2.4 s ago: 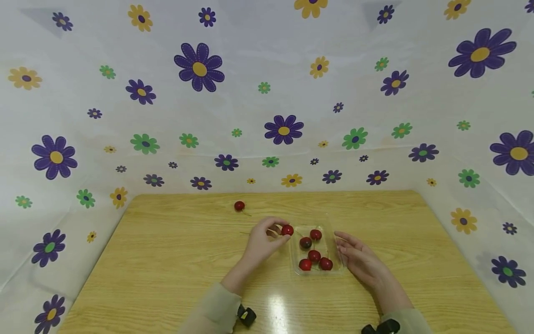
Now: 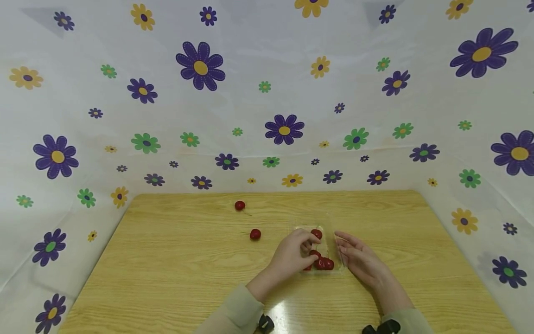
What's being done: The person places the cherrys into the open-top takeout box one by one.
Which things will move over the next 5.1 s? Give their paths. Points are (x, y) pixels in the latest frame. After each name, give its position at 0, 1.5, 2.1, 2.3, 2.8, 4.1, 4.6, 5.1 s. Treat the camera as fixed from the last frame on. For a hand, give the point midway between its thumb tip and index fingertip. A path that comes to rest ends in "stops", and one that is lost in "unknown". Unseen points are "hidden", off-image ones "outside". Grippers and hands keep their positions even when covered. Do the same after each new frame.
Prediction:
left hand: (319, 247) (312, 243) (302, 237) (298, 235) (286, 229) (259, 214) (252, 209) (246, 205)

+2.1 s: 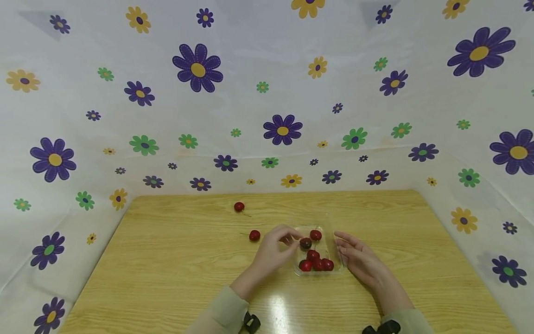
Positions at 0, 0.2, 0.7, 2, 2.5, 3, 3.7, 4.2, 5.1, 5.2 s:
left hand: (301, 238) (297, 236) (285, 229) (259, 215) (251, 210) (245, 206) stops

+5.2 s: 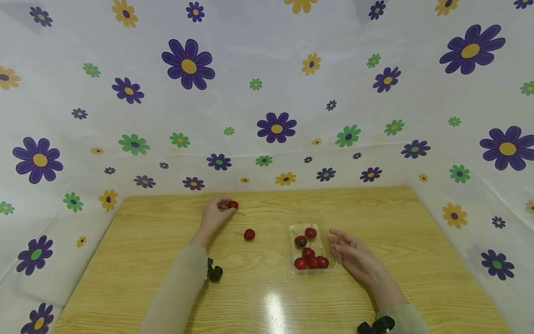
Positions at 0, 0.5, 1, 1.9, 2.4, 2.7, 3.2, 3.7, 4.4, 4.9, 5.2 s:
red cherry: (233, 205) (233, 205) (231, 204) (247, 212) (256, 217) (263, 218) (276, 221) (290, 224) (305, 228) (312, 236) (312, 239)
left hand: (235, 204) (235, 204) (234, 203) (250, 210) (259, 214) (265, 216) (278, 219) (291, 221) (306, 227) (313, 233) (313, 236)

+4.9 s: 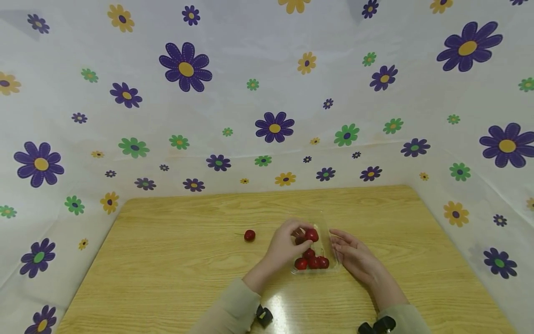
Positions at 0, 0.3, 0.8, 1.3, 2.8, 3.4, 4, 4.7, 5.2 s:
red cherry: (312, 236) (312, 239) (314, 244) (318, 248) stops
left hand: (313, 233) (313, 236) (314, 242) (314, 243) (303, 238) (291, 236) (276, 232) (260, 228) (254, 227)

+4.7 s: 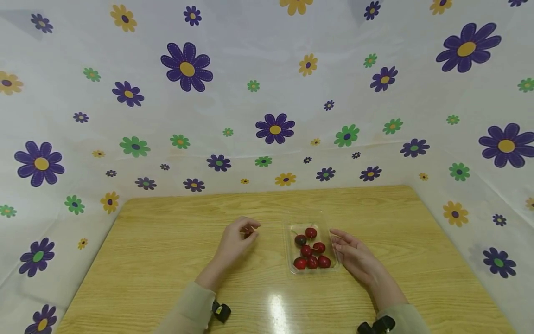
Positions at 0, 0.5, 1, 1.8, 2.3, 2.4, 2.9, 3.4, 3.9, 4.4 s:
red cherry: (250, 235) (250, 235) (250, 235) (250, 235) (250, 235) (250, 235) (254, 232) (263, 228) (275, 224) (288, 224)
left hand: (261, 227) (255, 227) (253, 230) (254, 234) (254, 233) (255, 233) (258, 231) (267, 226) (277, 224) (291, 222)

